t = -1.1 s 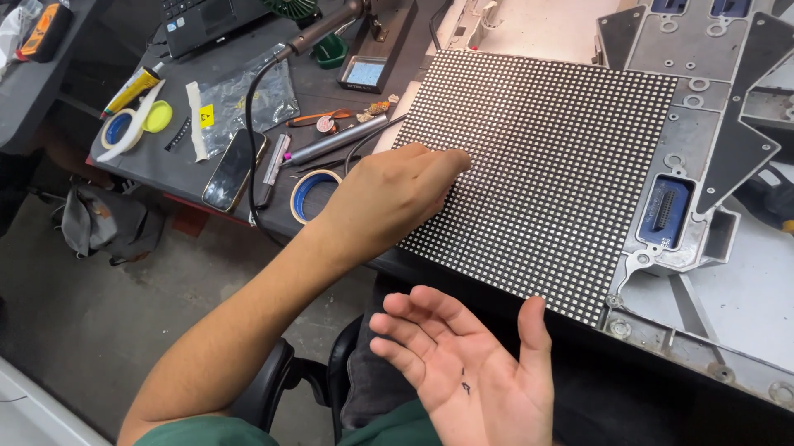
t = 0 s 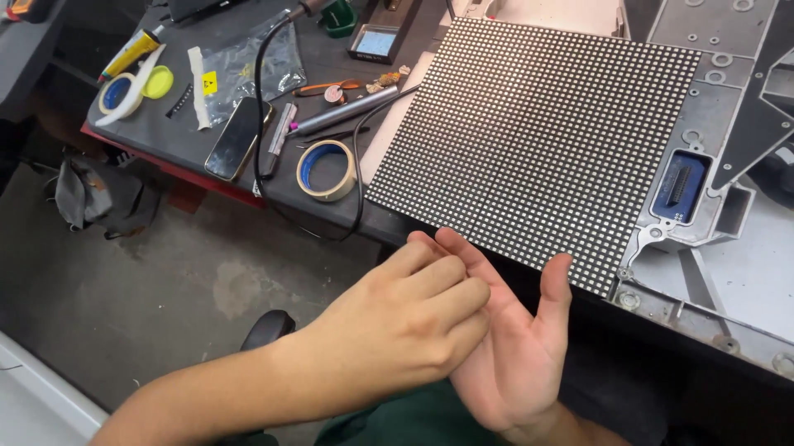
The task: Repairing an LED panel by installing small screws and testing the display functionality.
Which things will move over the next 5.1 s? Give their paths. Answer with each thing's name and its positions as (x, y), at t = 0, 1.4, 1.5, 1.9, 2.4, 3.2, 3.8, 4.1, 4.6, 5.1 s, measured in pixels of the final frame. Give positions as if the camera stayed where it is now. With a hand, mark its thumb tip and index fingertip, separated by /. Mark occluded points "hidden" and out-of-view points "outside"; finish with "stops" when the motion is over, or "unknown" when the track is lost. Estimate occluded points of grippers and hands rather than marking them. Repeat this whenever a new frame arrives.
small black screws: hidden (450, 344) (450, 346) (454, 348) (458, 337) (444, 347) (413, 339) (414, 337) (417, 342) (419, 350)
left hand: (473, 314)/(459, 320) (399, 169)/(394, 175) (398, 167)/(391, 174) (397, 180)/(395, 184) (447, 322)/(412, 316) (421, 323)/(413, 328) (339, 186)/(336, 187) (345, 189)/(344, 191) (373, 199)/(372, 202) (412, 211)/(406, 214)
right hand: (564, 257)/(438, 236) (526, 266)/(409, 261) (528, 268)/(409, 262) (532, 266)/(412, 262) (539, 263)/(423, 250) (525, 265)/(410, 252) (480, 254)/(371, 257) (483, 255)/(374, 257) (485, 258)/(381, 267) (487, 266)/(383, 279)

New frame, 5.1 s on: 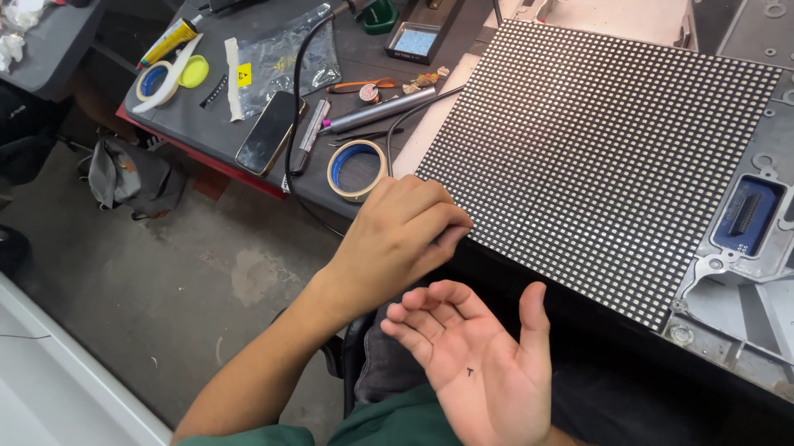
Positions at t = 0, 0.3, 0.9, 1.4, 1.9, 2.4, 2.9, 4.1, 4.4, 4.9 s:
small black screws: (469, 372) (473, 370) (481, 368) (468, 355) (457, 345) (449, 337) (449, 333) (449, 331) hidden hidden
left hand: (464, 222)/(458, 225) (464, 217)/(459, 224) (432, 222)/(445, 214) (466, 326)/(452, 346) (461, 333)/(452, 343) (502, 244)/(505, 250) (484, 244)/(490, 262) (453, 270)/(464, 260) (439, 319)/(409, 325) (407, 333)/(405, 330)
right hand: (544, 288)/(433, 294) (547, 285)/(437, 294) (560, 284)/(448, 291) (567, 281)/(457, 268) (546, 281)/(441, 277) (503, 271)/(421, 252) (503, 272)/(424, 254) (529, 271)/(421, 256) (527, 279)/(410, 257) (517, 284)/(407, 263)

